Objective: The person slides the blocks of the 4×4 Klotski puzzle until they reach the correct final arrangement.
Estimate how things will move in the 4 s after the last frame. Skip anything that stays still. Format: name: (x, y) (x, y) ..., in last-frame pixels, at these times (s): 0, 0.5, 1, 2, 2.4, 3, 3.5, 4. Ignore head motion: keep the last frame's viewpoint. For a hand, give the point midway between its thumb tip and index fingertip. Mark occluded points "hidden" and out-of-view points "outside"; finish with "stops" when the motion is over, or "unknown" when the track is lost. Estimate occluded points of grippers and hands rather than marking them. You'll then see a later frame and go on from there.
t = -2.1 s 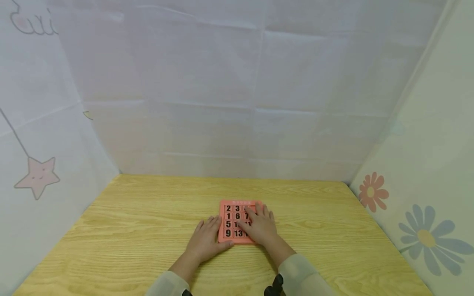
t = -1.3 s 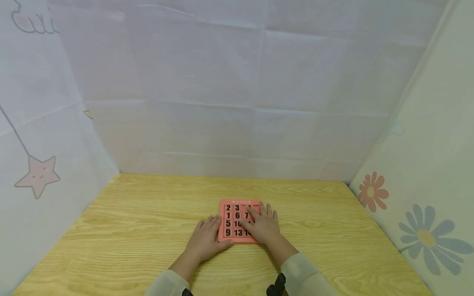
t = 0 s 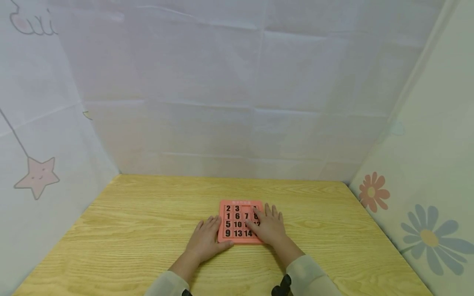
right hand: (244, 214) (235, 213) (228, 214) unknown

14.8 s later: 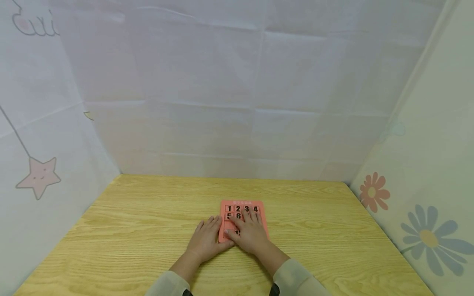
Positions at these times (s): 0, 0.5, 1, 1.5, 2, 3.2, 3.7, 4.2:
right hand: (222, 224) (222, 223) (222, 227) (223, 232) (222, 238) (221, 237) (221, 233) (221, 232)

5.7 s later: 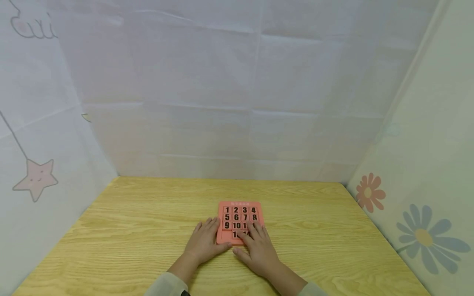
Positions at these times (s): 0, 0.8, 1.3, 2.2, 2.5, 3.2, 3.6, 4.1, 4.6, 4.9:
pink number 13 tile: (236, 234) (236, 235) (234, 235) (228, 234) stops
right hand: (229, 240) (227, 240) (225, 241) (219, 242) (217, 242) (222, 242) (230, 242) (237, 238) (235, 240) (233, 241)

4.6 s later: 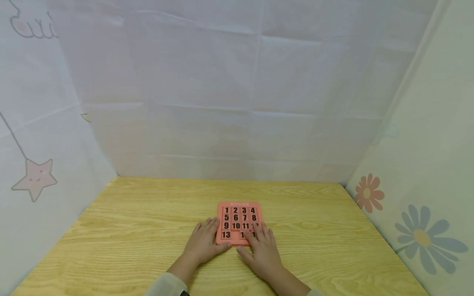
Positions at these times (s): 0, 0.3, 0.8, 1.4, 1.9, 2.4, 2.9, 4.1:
right hand: (234, 240) (233, 241) (228, 242) (226, 243) (227, 241) (240, 240) (245, 240) unknown

